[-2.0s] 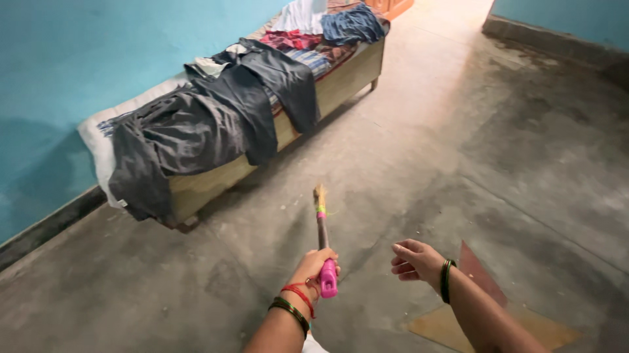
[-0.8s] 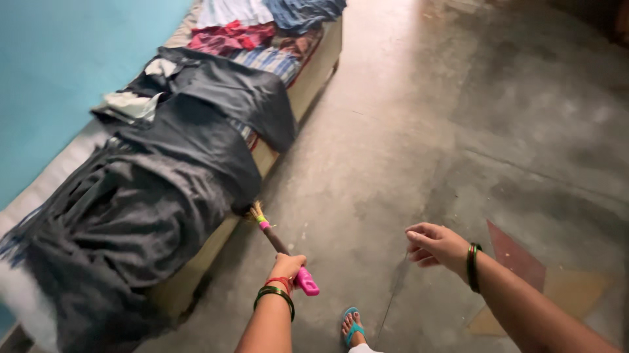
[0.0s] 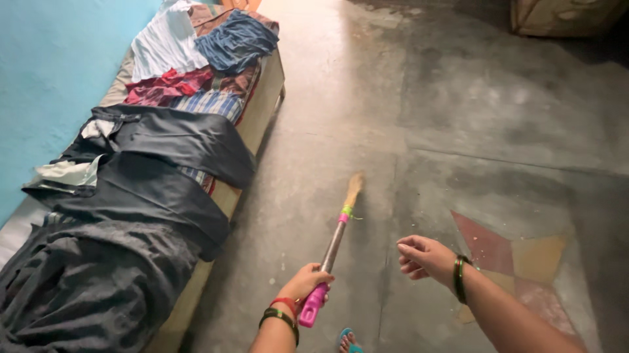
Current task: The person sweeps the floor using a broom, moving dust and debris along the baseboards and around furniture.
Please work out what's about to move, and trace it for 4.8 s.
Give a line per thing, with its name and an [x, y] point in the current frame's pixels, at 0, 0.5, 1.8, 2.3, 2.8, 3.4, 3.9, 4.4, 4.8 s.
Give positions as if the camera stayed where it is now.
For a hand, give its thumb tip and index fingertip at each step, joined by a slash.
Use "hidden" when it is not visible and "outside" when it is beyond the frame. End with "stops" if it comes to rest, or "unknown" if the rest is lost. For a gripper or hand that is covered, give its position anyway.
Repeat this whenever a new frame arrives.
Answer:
grass broom with pink-tipped handle: [334, 245] [351, 271] [343, 326] [336, 270] [331, 302] [317, 237] [349, 315] [342, 253] [384, 329]
left hand: [331, 277]/[326, 270] [333, 320]/[330, 325] [292, 302]/[294, 297] [278, 275]/[284, 262] [284, 287]/[291, 278] [268, 249]/[270, 237] [300, 298]/[308, 285] [290, 260]/[295, 253] [333, 311]/[347, 299]
right hand: [402, 246]/[398, 248] [461, 278]/[452, 278] [453, 308]/[443, 305] [438, 302]/[429, 301] [452, 328]/[443, 326] [432, 316]/[424, 315] [462, 349]/[454, 344] outside/[495, 350] outside

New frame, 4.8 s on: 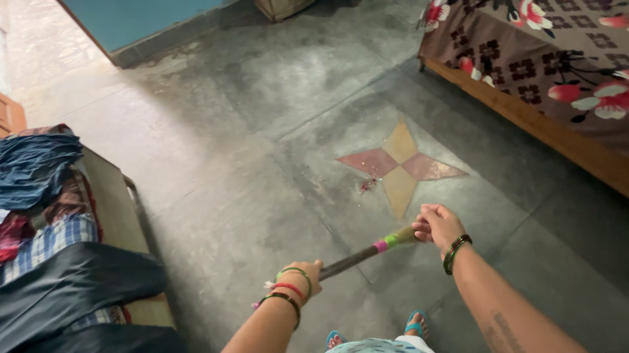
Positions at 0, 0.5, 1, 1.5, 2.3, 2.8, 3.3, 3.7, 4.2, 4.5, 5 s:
grass broom with pink-tipped handle: [354, 260] [305, 241] [339, 239] [352, 257] [412, 238] [361, 210] [440, 224] [382, 202] [413, 188] [399, 194] [360, 146]
left hand: [314, 286]/[317, 269] [284, 281]/[277, 272] [306, 281]/[302, 274] [315, 289]/[312, 272] [369, 271]/[373, 248] [344, 255]/[339, 237] [397, 254]/[404, 236] [359, 238]/[352, 223] [377, 218]/[374, 202] [356, 210]/[355, 196] [327, 173]/[328, 152]
right hand: [425, 207]/[422, 210] [430, 212]/[426, 213] [421, 211]/[416, 213] [445, 218]/[442, 218] [477, 195]/[471, 199] [486, 194]/[480, 197] [496, 190]/[488, 195] [504, 197]/[497, 202] [501, 188]/[495, 192] [493, 171]/[487, 178] [467, 157]/[463, 163]

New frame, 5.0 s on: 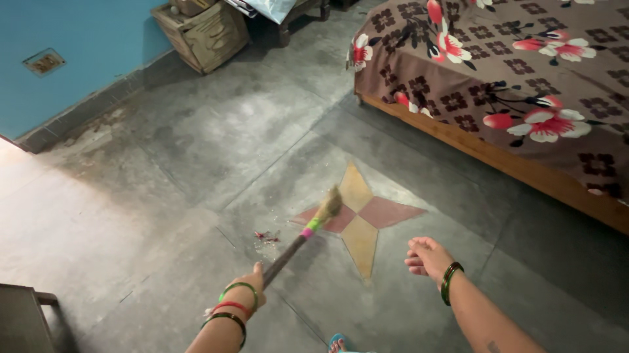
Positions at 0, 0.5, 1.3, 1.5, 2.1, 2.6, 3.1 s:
grass broom with pink-tipped handle: [294, 247] [319, 254] [339, 230] [344, 230] [330, 182] [370, 195] [350, 172]
left hand: [257, 297]/[258, 263] [272, 286]/[277, 258] [292, 263]/[300, 240] [299, 257]/[305, 241] [302, 221]/[303, 211] [339, 223]/[333, 210] [330, 204]/[322, 192]
right hand: [413, 241]/[411, 244] [408, 235]/[408, 235] [407, 221]/[407, 223] [411, 210]/[409, 212] [434, 180]/[432, 184] [446, 170]/[443, 174] [448, 170]/[445, 173]

